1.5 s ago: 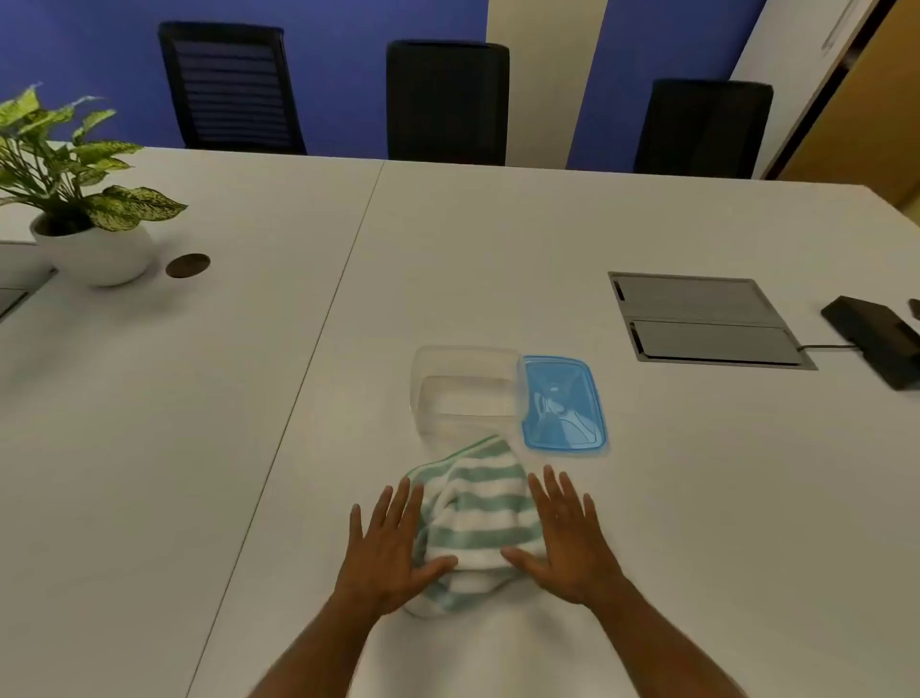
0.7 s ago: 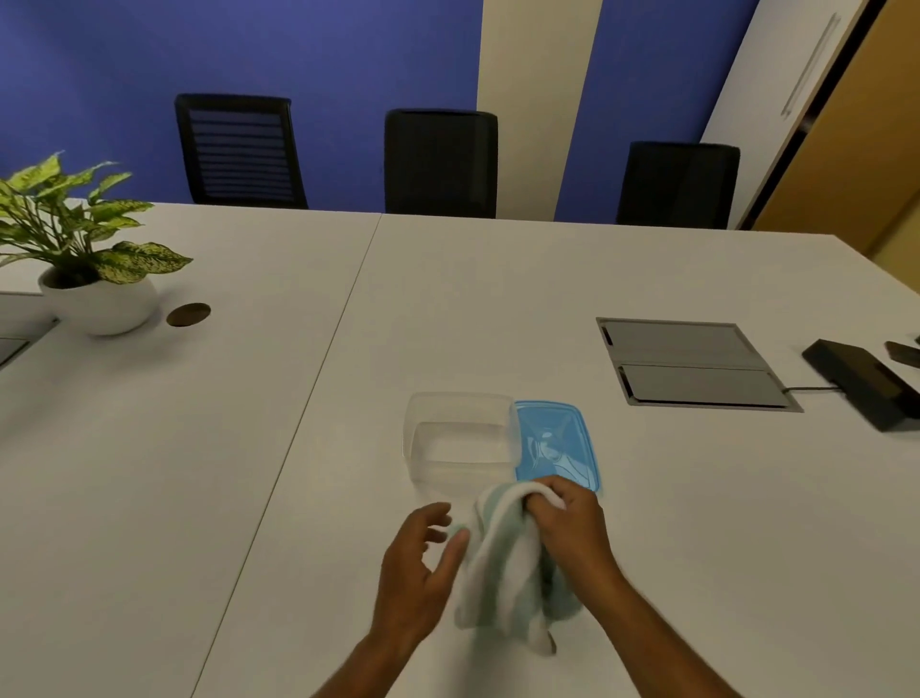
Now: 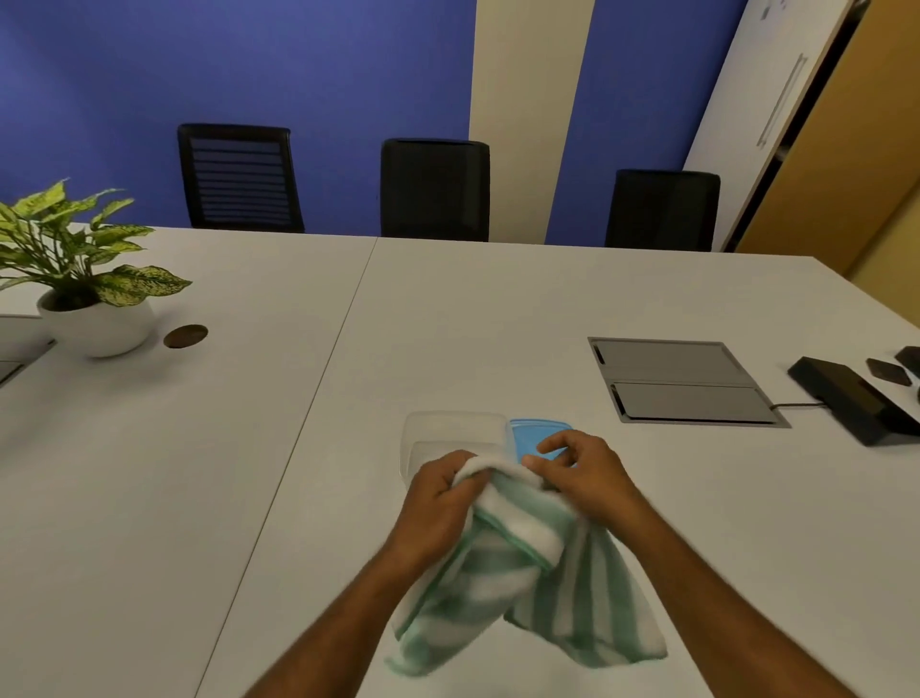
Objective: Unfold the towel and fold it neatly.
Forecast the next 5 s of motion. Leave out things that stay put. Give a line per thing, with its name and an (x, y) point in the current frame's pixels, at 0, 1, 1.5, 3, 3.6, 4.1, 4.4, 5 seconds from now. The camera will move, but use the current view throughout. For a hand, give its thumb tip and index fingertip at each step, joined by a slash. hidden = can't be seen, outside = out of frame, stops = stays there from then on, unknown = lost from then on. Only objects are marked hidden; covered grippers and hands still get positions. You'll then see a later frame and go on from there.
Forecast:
green and white striped towel: (520, 561) (443, 559) (529, 551) (514, 433) (491, 485) (491, 481) (488, 504) (486, 481)
left hand: (480, 468)/(492, 476) (512, 469)/(485, 453) (475, 440)/(482, 413) (272, 388)/(295, 390) (432, 374)/(439, 355) (490, 384)/(473, 354) (496, 383)/(477, 353) (463, 409)/(468, 370)
right hand: (522, 461)/(537, 457) (514, 466)/(500, 472) (485, 450)/(496, 445) (698, 338)/(697, 340) (574, 369)/(566, 372) (501, 382)/(516, 373) (497, 387)/(493, 385) (512, 378)/(499, 371)

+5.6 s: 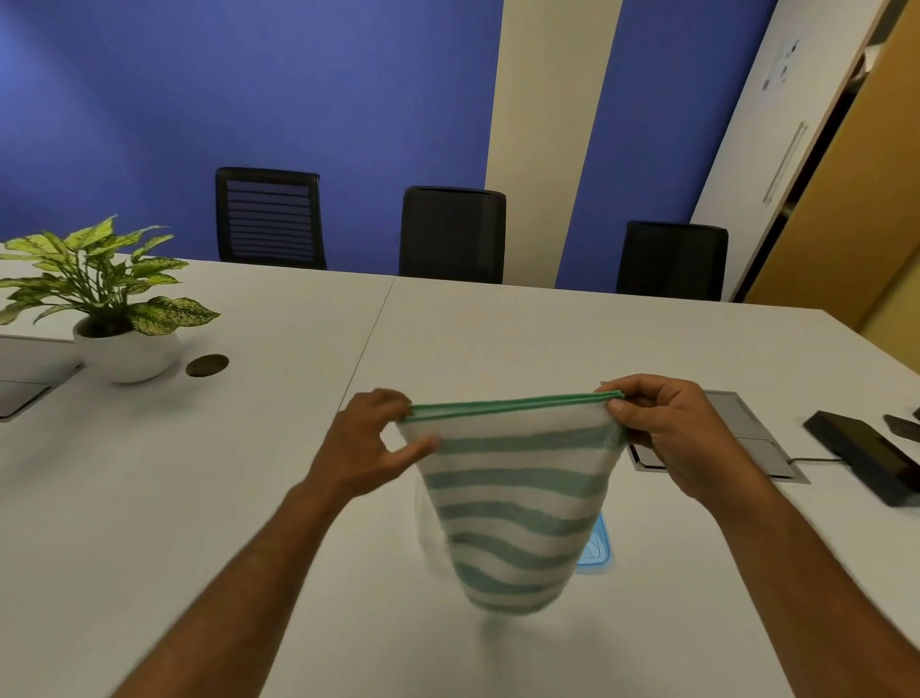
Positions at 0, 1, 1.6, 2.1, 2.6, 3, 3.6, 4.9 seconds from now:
green and white striped towel: (515, 492) (512, 473) (503, 496) (498, 505) (499, 507) (503, 504) (500, 528) (475, 672)
left hand: (436, 442)/(417, 418) (430, 413)/(440, 371) (439, 431)/(439, 403) (431, 458)/(435, 447) (419, 459)/(415, 433) (425, 481)/(415, 457) (417, 476)/(429, 470) (410, 696)/(400, 666)
right hand: (608, 406)/(596, 398) (607, 444)/(602, 409) (584, 449)/(572, 452) (578, 460)/(561, 459) (577, 489)/(584, 438) (584, 475)/(580, 462) (582, 522)/(587, 506) outside

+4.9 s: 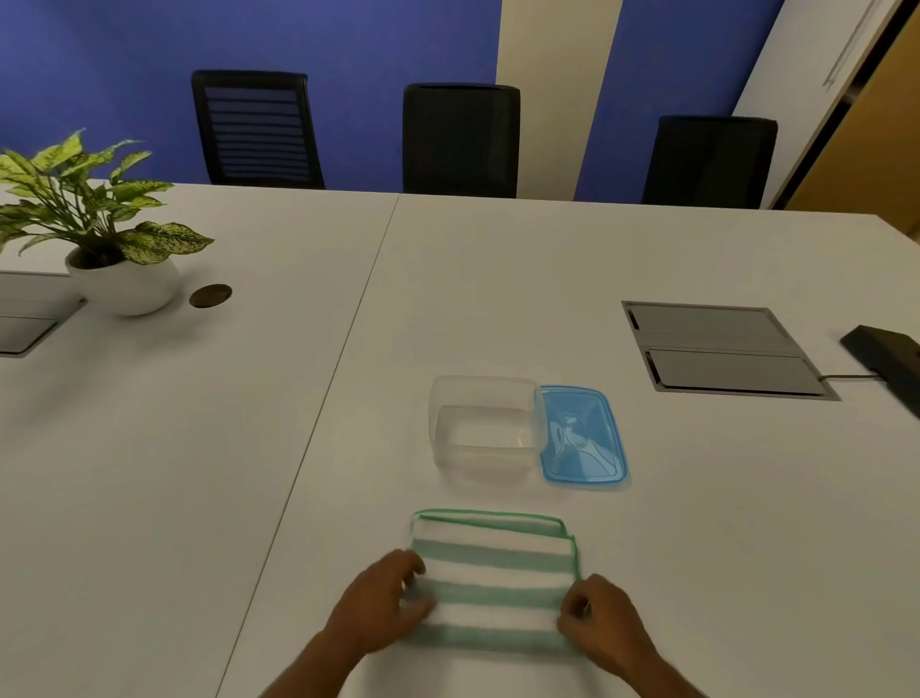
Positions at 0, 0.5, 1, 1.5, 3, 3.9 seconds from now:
green and white striped towel: (493, 580) (494, 582) (492, 582) (489, 575) (487, 576) (444, 563)
left hand: (432, 601)/(421, 575) (432, 548)/(420, 537) (407, 556)/(397, 552) (412, 527)/(393, 515) (485, 642)/(487, 540) (454, 553)/(450, 539)
right hand: (560, 626)/(566, 620) (557, 569)/(578, 551) (576, 579)/(566, 562) (570, 549)/(575, 528) (534, 609)/(536, 584) (459, 590)/(445, 535)

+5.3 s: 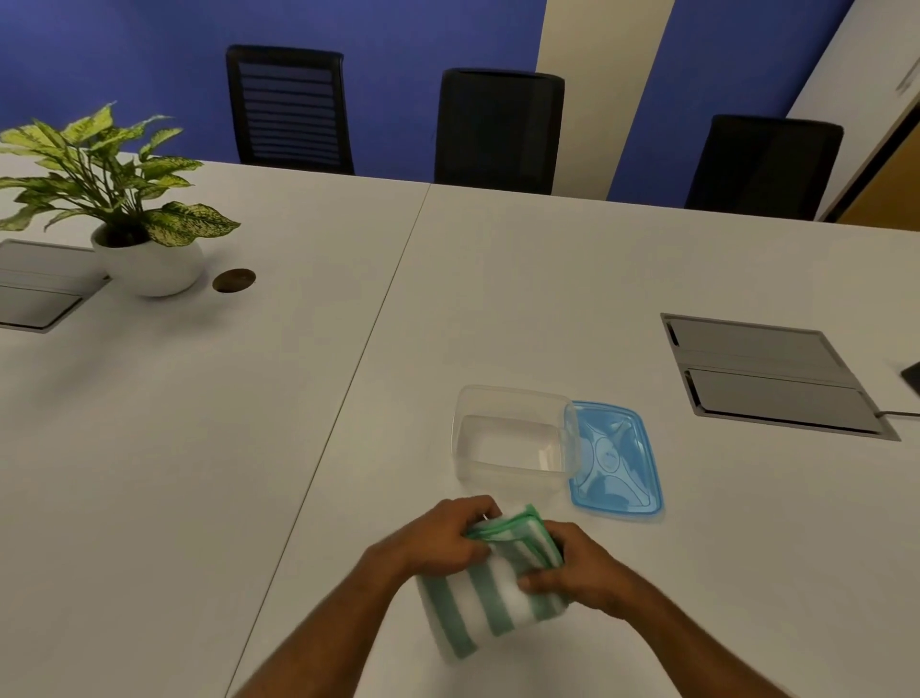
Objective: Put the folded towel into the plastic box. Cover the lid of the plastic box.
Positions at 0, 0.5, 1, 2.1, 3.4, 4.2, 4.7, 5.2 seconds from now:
green and white striped towel: (489, 583) (528, 444) (523, 432) (518, 441) stops
blue plastic lid: (612, 458) (612, 458) (612, 458) (612, 458) (632, 390) (519, 432) stops
left hand: (488, 549)/(501, 532) (480, 423)/(458, 402) (487, 412)/(492, 416) (623, 516)/(589, 496) (534, 428)/(558, 387) (480, 428)/(452, 402) (482, 429)/(452, 397) (480, 432)/(458, 418)
right hand: (517, 587)/(504, 537) (568, 453)/(559, 437) (555, 434)/(571, 411) (659, 485)/(673, 484) (671, 389)/(652, 384) (583, 447)/(581, 432) (570, 435)/(577, 428) (568, 447)/(568, 448)

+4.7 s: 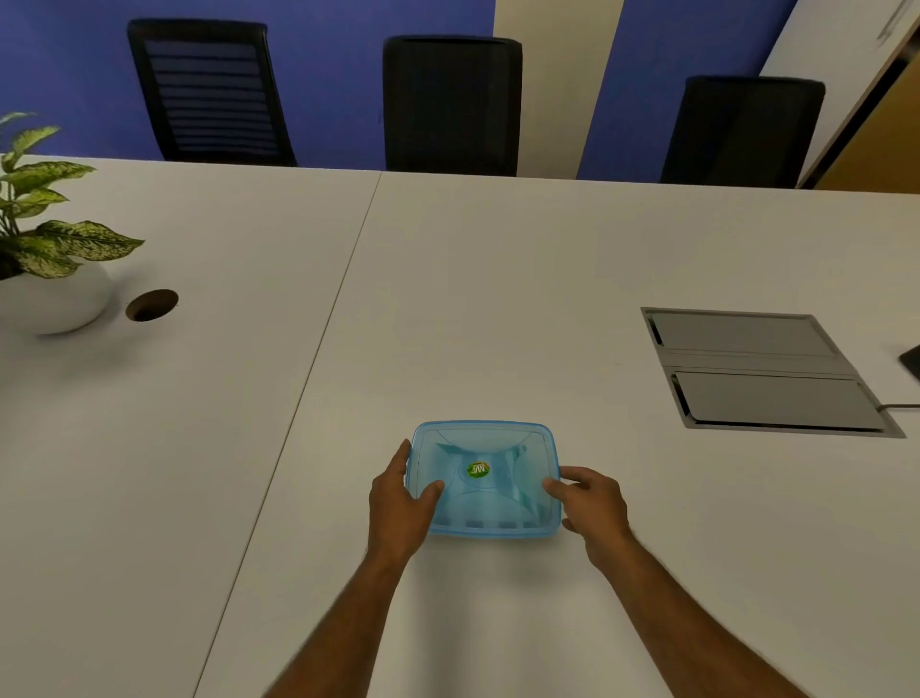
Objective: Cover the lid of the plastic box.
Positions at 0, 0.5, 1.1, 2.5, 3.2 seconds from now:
left hand: (440, 484)/(404, 444) (439, 485)/(413, 466) (441, 486)/(412, 470) (416, 423)/(412, 445) (443, 528)/(414, 483)
right hand: (545, 481)/(553, 468) (544, 491)/(545, 491) (537, 426)/(537, 442) (540, 430)/(546, 455) (533, 508)/(551, 494)

